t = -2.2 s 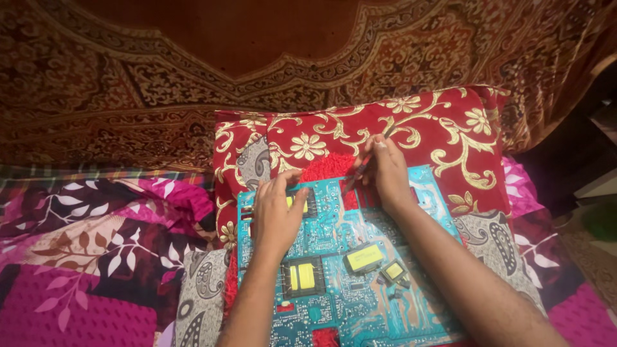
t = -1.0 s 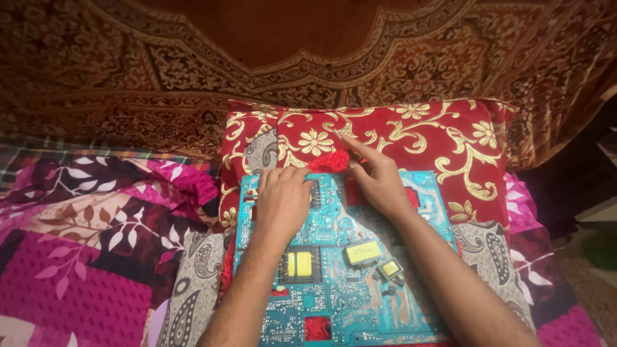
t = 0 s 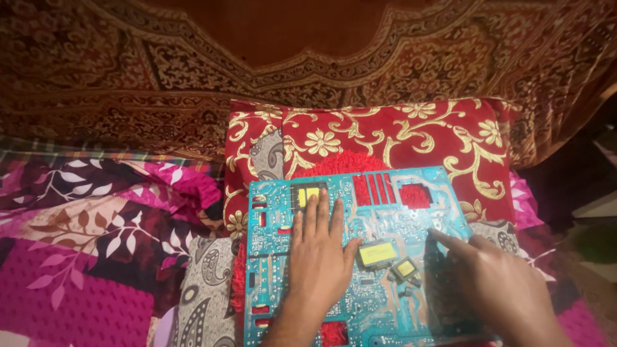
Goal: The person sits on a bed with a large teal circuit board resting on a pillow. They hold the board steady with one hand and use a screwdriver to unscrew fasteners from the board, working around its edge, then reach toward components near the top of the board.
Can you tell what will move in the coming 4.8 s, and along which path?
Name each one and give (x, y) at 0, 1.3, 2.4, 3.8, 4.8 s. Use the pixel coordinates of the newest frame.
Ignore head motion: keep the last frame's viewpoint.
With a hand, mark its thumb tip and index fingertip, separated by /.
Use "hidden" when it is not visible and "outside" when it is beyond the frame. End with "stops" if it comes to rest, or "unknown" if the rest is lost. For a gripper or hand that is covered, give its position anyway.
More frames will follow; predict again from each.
teal circuit board: (361, 262) (361, 244) (359, 241) (357, 248) (356, 249)
left hand: (360, 237)/(336, 199) (351, 183)/(336, 156) (357, 197)/(338, 164) (355, 205)/(336, 171) (355, 205)/(336, 171)
right hand: (464, 267)/(437, 229) (467, 218)/(454, 197) (446, 213)/(437, 202) (444, 235)/(448, 234) (445, 237)/(447, 235)

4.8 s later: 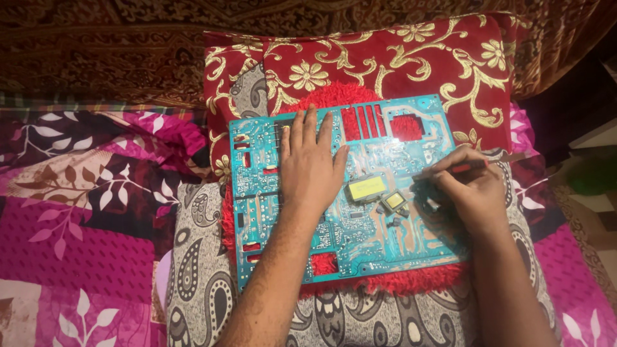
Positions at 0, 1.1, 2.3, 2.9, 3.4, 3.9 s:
red and black screwdriver: (465, 168) (464, 170) (468, 168) (469, 176) (471, 187) (472, 190)
right hand: (439, 174)/(440, 171) (437, 177)/(439, 174) (442, 173)/(440, 169) (442, 175)/(437, 169) (445, 185)/(439, 183) (443, 187)/(440, 189)

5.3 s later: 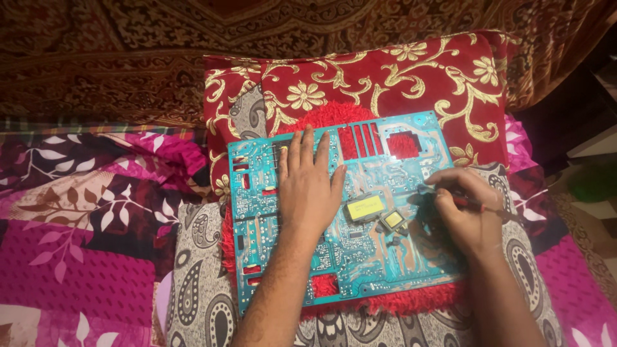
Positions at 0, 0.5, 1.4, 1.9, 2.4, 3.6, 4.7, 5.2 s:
right hand: (441, 192)/(433, 181) (433, 195)/(427, 180) (438, 198)/(438, 198) (440, 197)/(440, 195) (437, 198)/(436, 196) stops

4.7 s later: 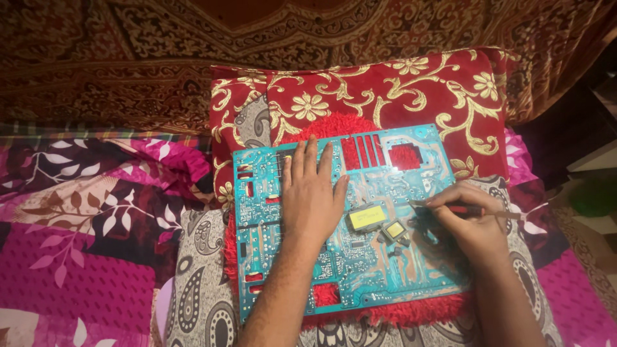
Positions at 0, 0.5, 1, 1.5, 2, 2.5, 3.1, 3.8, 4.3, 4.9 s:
right hand: (438, 211)/(436, 208) (441, 212)/(437, 210) (440, 211)/(438, 210) (437, 209)/(436, 207) (436, 208)/(434, 205) (433, 206)/(429, 196) stops

